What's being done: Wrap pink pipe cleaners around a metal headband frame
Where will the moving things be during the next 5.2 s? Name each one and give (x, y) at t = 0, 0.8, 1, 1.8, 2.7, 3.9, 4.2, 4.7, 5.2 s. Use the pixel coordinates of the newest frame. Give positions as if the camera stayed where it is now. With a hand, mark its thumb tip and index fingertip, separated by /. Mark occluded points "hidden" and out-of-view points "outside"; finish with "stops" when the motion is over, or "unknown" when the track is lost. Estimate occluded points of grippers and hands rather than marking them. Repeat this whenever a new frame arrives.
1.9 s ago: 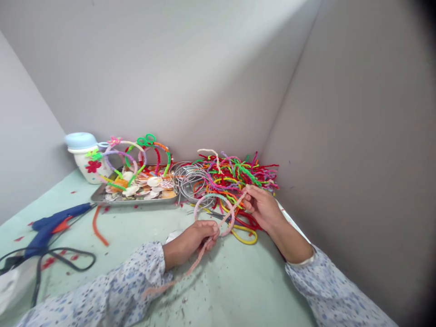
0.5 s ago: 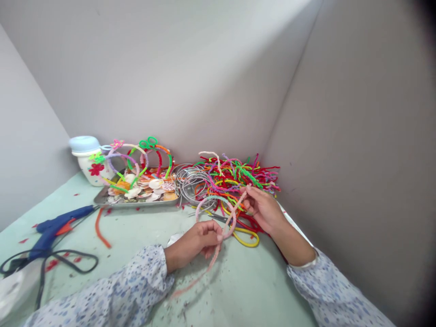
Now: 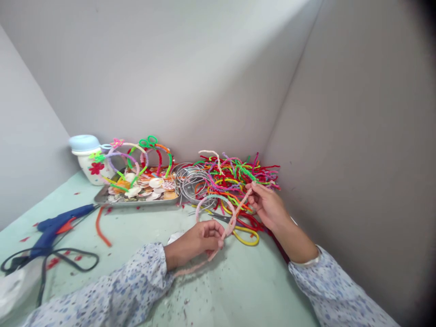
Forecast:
pink and mint wrapped headband: (217, 196) (217, 196) (217, 196) (217, 196) (217, 196) (215, 197) (214, 194) (202, 178) (203, 178)
pale pink pipe cleaner: (222, 240) (234, 225) (246, 210) (259, 207) (263, 206) (251, 192) (255, 194) (253, 194) (246, 188)
left hand: (226, 245)/(224, 239) (227, 248)/(228, 244) (227, 249)/(229, 247) (228, 251)/(228, 252) (228, 252)/(231, 251) (219, 241)/(222, 236) (216, 233)/(218, 235) (208, 216)/(212, 219) (214, 217)/(211, 212)
right hand: (252, 184)/(249, 187) (269, 176)/(268, 178) (278, 174)/(277, 175) (289, 173)/(287, 175) (294, 173)/(292, 174) (230, 202)/(229, 209) (232, 204)/(230, 207) (232, 207)/(230, 207) (223, 214)/(222, 214)

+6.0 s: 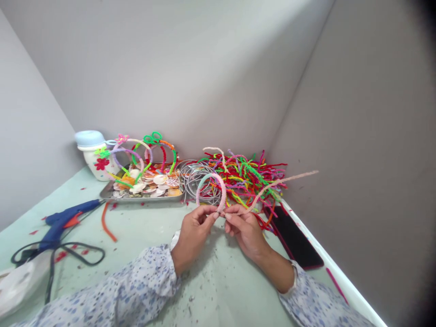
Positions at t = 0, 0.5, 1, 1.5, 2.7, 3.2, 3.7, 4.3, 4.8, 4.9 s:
pink and mint wrapped headband: (208, 175) (210, 175) (211, 175) (212, 176) (215, 178) (215, 180) stops
pale pink pipe cleaner: (265, 188) (268, 187) (270, 188) (277, 191) (263, 194) (269, 202) (281, 252) (268, 227) stops

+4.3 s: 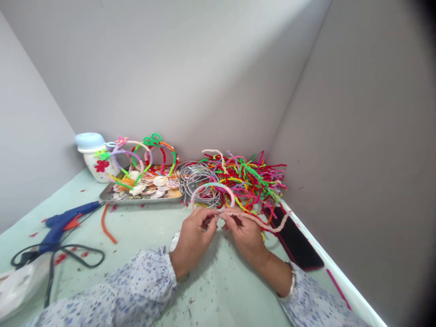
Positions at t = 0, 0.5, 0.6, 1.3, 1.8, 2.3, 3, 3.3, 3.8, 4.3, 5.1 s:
pale pink pipe cleaner: (267, 228) (271, 230) (270, 229) (269, 223) (260, 210) (256, 202) (254, 205) (254, 203) (254, 199) (253, 200) (251, 195)
left hand: (217, 219)/(221, 214) (220, 220)/(221, 220) (220, 219)/(221, 219) (217, 220)/(223, 223) (218, 224)/(222, 231) (219, 220)/(223, 224) (219, 218)/(212, 227) (220, 219)/(212, 230) (223, 219)/(219, 228) (223, 220)/(216, 228) (220, 225)/(220, 229)

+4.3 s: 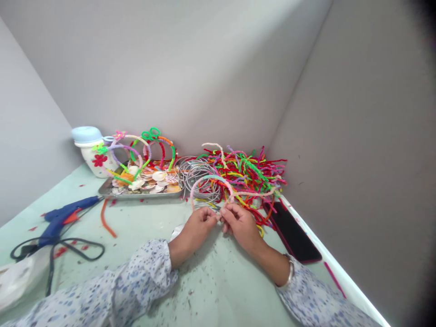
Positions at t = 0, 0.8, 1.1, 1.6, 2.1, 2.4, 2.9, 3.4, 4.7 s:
pink and mint wrapped headband: (212, 177) (214, 173) (214, 177) (213, 181) (212, 173) (213, 172) (214, 172) (217, 174) (213, 193)
pale pink pipe cleaner: (252, 194) (250, 190) (249, 186) (248, 181) (249, 188) (249, 192) (255, 193) (253, 195) (269, 219)
left hand: (222, 214)/(215, 222) (219, 219)/(219, 224) (219, 219)/(218, 225) (218, 213)/(217, 219) (219, 211)/(215, 220) (217, 212)/(214, 219) (215, 213)/(214, 218) (214, 214)/(214, 220) (212, 216)/(212, 222)
right hand: (223, 209)/(222, 216) (222, 210)/(219, 216) (220, 210)/(219, 216) (227, 203)/(226, 213) (223, 208)/(222, 211) (222, 210)/(222, 212) (220, 212)/(221, 215) (217, 216)/(216, 217) (219, 220)/(215, 221)

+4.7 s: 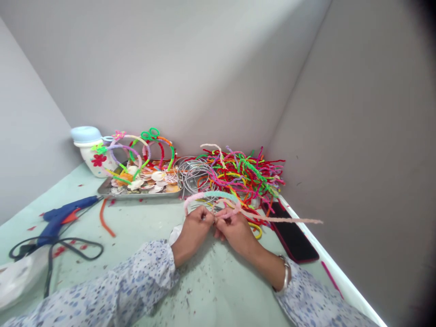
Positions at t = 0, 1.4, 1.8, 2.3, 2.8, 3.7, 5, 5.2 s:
pink and mint wrapped headband: (212, 193) (210, 203) (217, 189) (220, 189) (221, 189) (217, 205) (233, 189) (233, 204)
pale pink pipe cleaner: (267, 219) (266, 230) (266, 219) (267, 219) (272, 227) (248, 215) (213, 169) (209, 169)
left hand: (211, 216)/(210, 222) (210, 214)/(211, 217) (213, 212)/(216, 211) (213, 214)/(218, 212) (212, 216)/(222, 210) (214, 213)/(223, 219) (213, 210)/(214, 203) (215, 211)/(213, 207)
right hand: (217, 220)/(214, 221) (219, 221)/(214, 224) (217, 218)/(217, 224) (217, 215)/(217, 221) (218, 215)/(218, 221) (219, 220)/(216, 227) (223, 210)/(223, 216) (222, 211)/(221, 218)

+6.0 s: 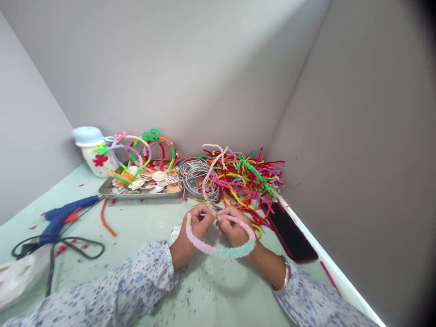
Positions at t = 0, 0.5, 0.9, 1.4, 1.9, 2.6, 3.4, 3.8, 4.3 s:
pink and mint wrapped headband: (221, 253) (226, 252) (221, 267) (212, 281) (215, 287) (231, 285) (217, 282) (214, 279) (213, 275)
left hand: (216, 212)/(212, 221) (217, 212)/(213, 221) (215, 212)/(212, 223) (212, 217)/(212, 223) (213, 213)/(212, 221) (215, 214)/(218, 212) (214, 212)/(219, 214) (214, 211)/(218, 213) (215, 212)/(219, 217)

